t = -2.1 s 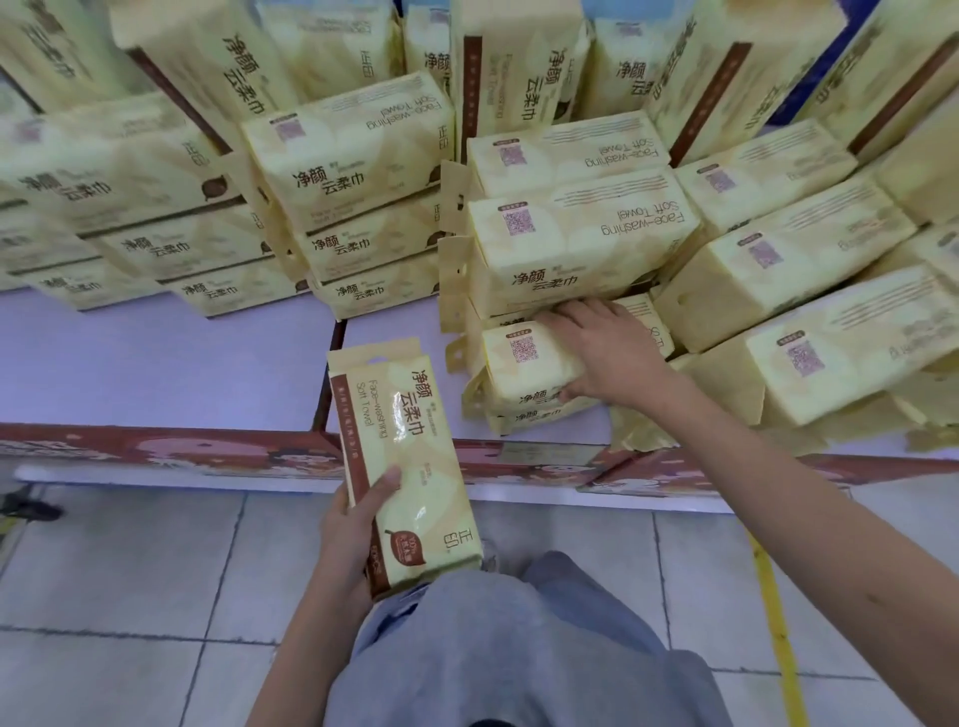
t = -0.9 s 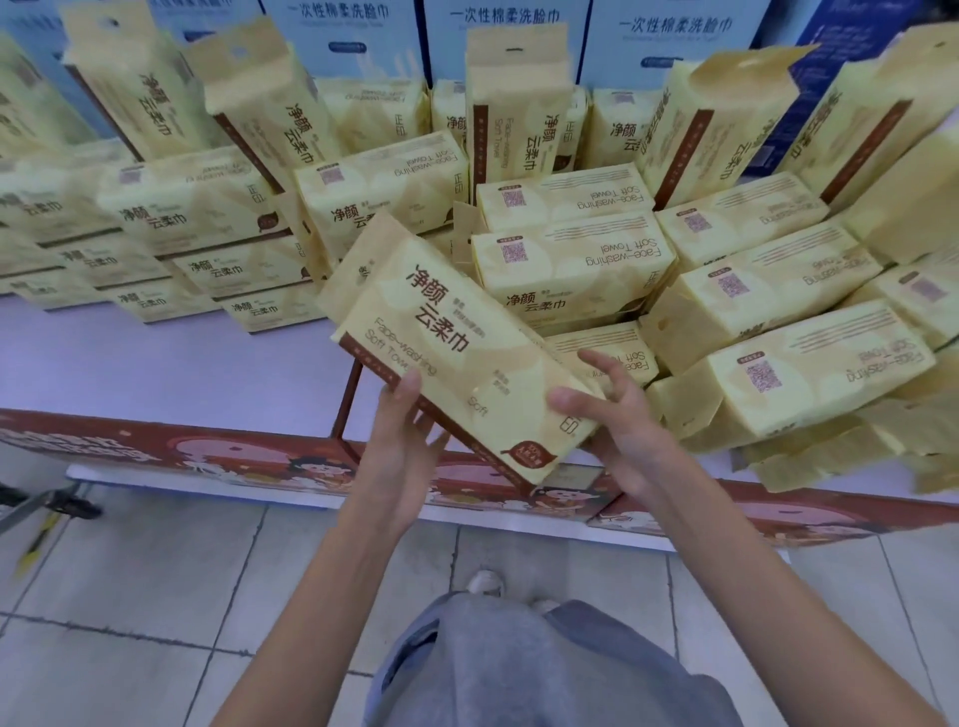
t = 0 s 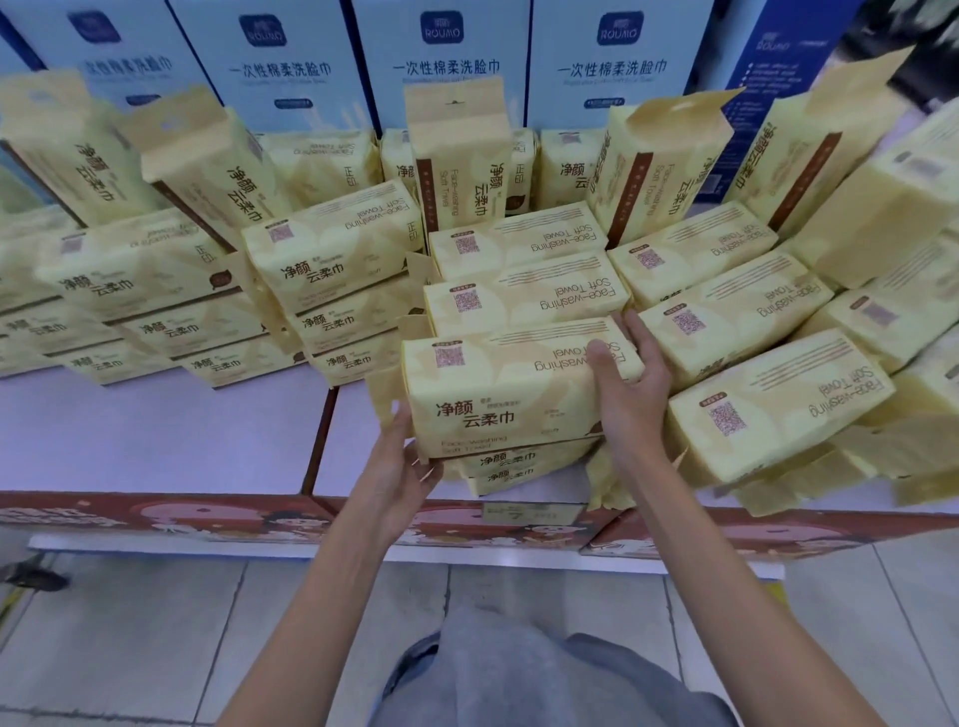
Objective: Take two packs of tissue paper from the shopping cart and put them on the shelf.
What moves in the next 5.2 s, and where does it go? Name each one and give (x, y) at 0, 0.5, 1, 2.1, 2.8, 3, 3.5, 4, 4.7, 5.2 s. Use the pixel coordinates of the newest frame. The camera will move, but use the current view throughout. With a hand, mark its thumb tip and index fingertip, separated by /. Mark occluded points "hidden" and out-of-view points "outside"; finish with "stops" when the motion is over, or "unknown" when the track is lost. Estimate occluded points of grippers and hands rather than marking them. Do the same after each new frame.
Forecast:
yellow tissue pack: (517, 387) (514, 397) (540, 376) (546, 375) hidden hidden hidden hidden hidden hidden
left hand: (408, 400)/(434, 415) (407, 386)/(425, 381) (452, 366)/(449, 375) (450, 636)/(438, 612) outside outside outside outside outside outside
right hand: (590, 339)/(622, 308) (583, 365)/(602, 376) (599, 342)/(601, 366) (537, 587)/(525, 552) outside outside outside outside outside outside

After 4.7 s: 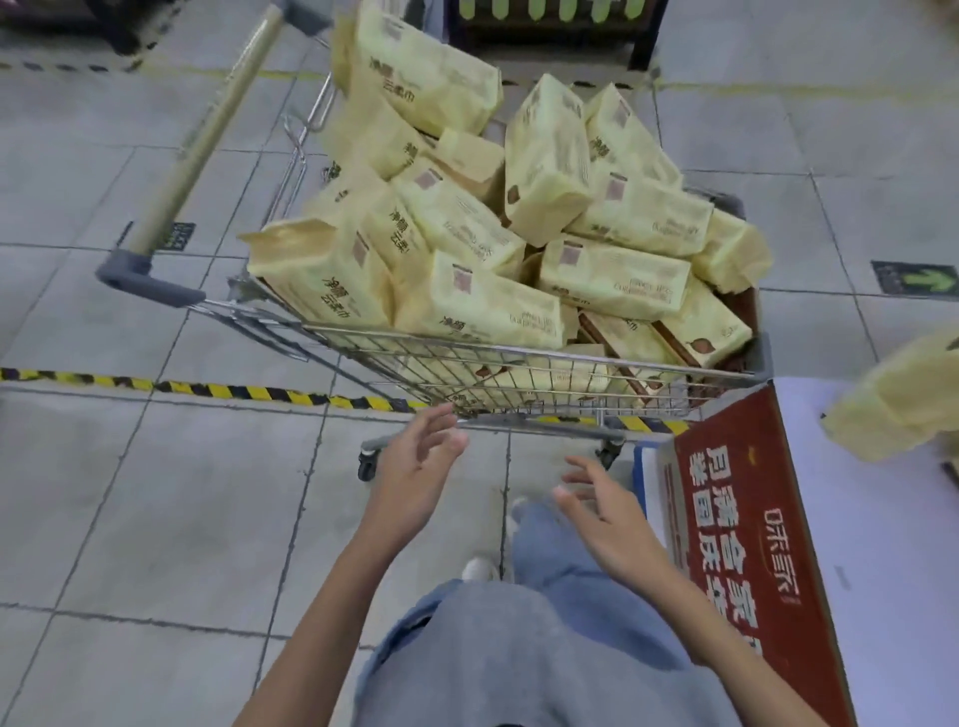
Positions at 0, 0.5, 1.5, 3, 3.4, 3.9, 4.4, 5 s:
yellow tissue pack: (322, 277) (316, 290) (312, 233) (570, 332) (612, 525) outside outside outside
yellow tissue pack: (482, 307) (472, 314) (482, 289) (654, 493) outside outside outside hidden
left hand: (470, 427)/(460, 403) (354, 225)/(238, 256) (383, 174)/(261, 188) (615, 249)/(615, 195) (676, 560)/(739, 454) outside outside unknown
right hand: (551, 485)/(557, 451) (436, 318)/(443, 240) (475, 266)/(501, 216) (672, 437)/(771, 491) outside outside outside unknown

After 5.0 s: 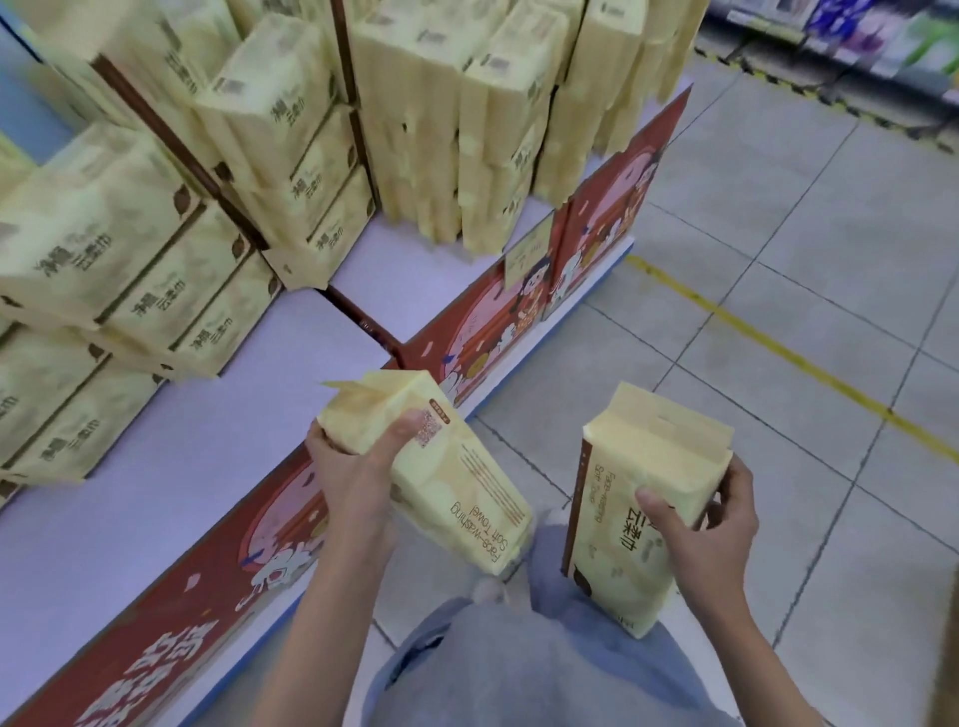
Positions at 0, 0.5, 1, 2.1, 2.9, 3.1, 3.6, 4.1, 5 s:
yellow tissue pack: (432, 468) (445, 339) (368, 324) (329, 284) (320, 264) (318, 230) (337, 188) (346, 179) (350, 173)
yellow tissue pack: (644, 507) (577, 269) (394, 221) (376, 246) (377, 235) stops
left hand: (432, 414)/(346, 396) (420, 298)/(351, 336) (330, 298)/(282, 360) (277, 264)/(264, 340) (261, 285)/(271, 299) (268, 235)/(279, 288) (318, 221)/(323, 246) (321, 191)/(332, 234) (422, 322)/(399, 344)
right hand: (644, 498)/(689, 443) (572, 263)/(588, 218) (385, 227)/(374, 178) (385, 237)/(426, 246) (379, 204)/(386, 235) (359, 177)/(356, 198) (362, 156)/(366, 158) (365, 137)/(355, 182) (439, 284)/(428, 288)

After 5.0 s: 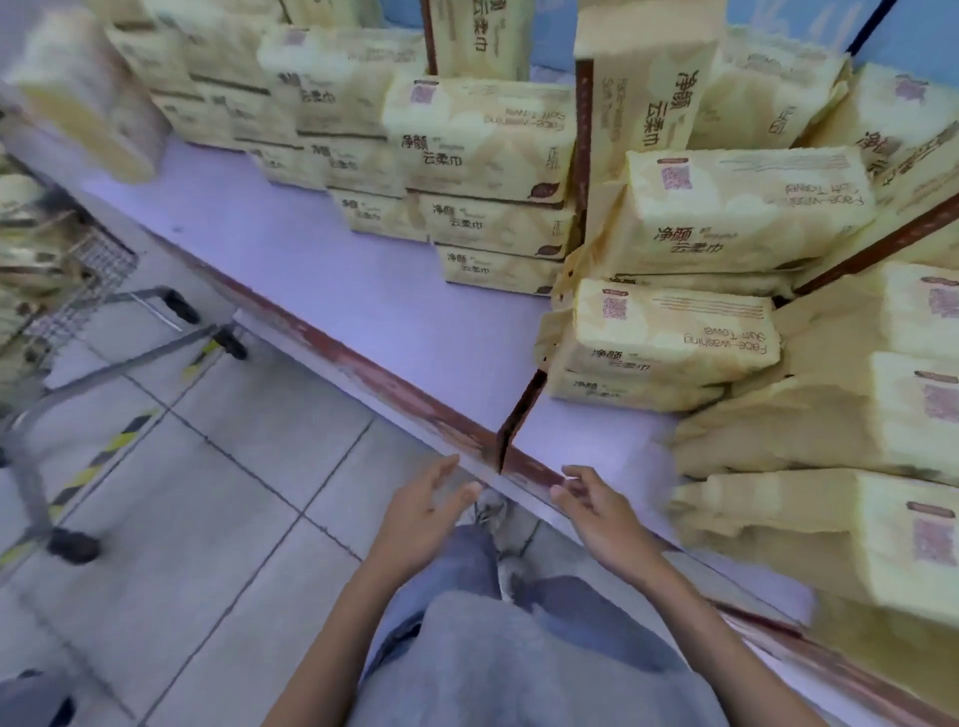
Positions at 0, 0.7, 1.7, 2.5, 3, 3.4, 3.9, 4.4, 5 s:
left hand: (474, 479)/(460, 454) (215, 704)/(202, 684) outside outside outside outside outside outside outside
right hand: (549, 484)/(554, 467) (274, 574)/(281, 543) (28, 373)/(48, 365) outside outside outside outside outside outside

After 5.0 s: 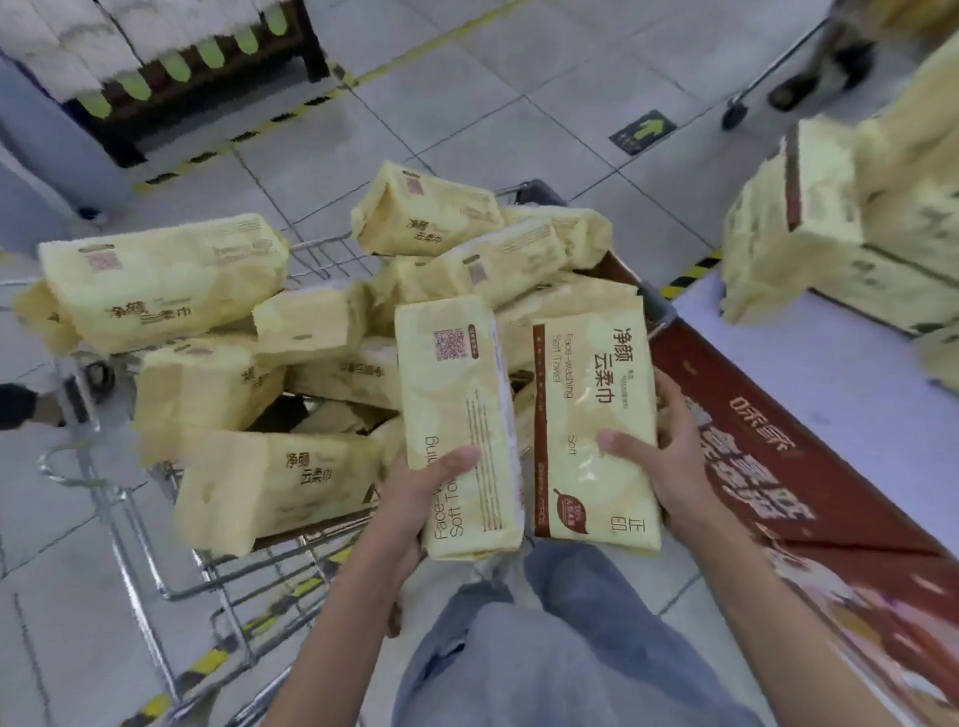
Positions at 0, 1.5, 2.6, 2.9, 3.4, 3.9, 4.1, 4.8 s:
yellow tissue pack: (458, 427) outside outside outside outside outside outside outside
yellow tissue pack: (596, 424) outside outside outside hidden outside outside outside
left hand: (479, 461)/(471, 434) outside outside outside outside outside outside outside
right hand: (591, 440)/(636, 372) outside outside unknown

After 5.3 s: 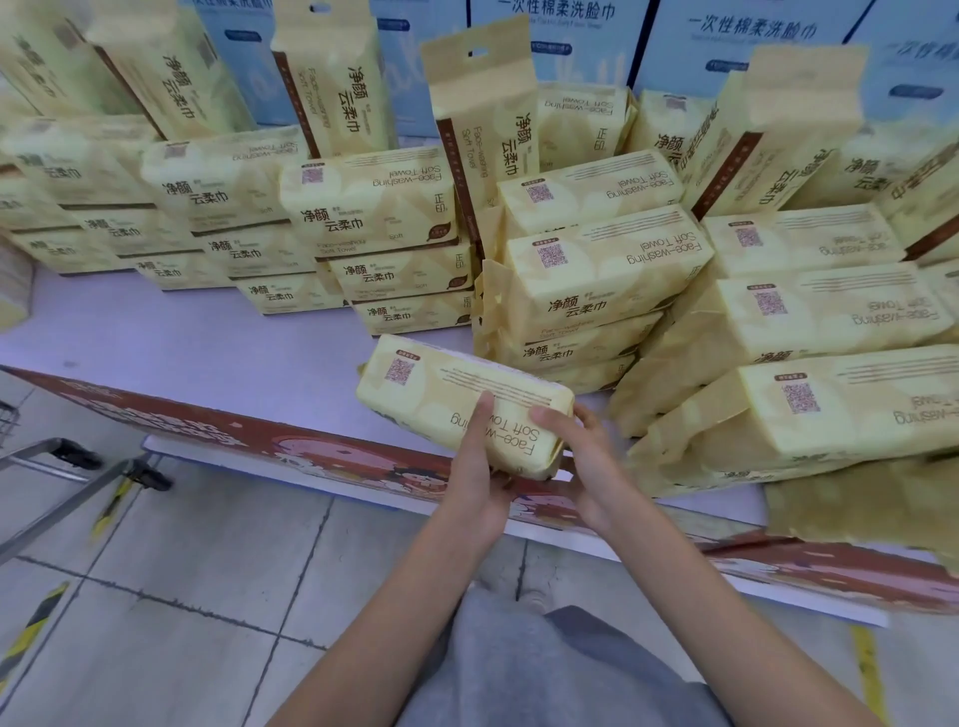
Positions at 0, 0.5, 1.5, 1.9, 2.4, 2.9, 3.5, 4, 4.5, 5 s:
yellow tissue pack: (465, 405) (516, 450) (559, 430) (555, 402) (555, 402) (555, 402) hidden hidden hidden hidden
left hand: (502, 393)/(519, 404) (462, 430)/(450, 423) (491, 436)/(471, 427) (462, 544)/(438, 526) outside outside outside outside outside outside
right hand: (528, 414)/(546, 403) (569, 417)/(565, 419) (583, 417)/(577, 431) (513, 510)/(507, 490) (437, 632)/(419, 599) (230, 643)/(224, 614) (57, 541)/(63, 524) outside outside outside

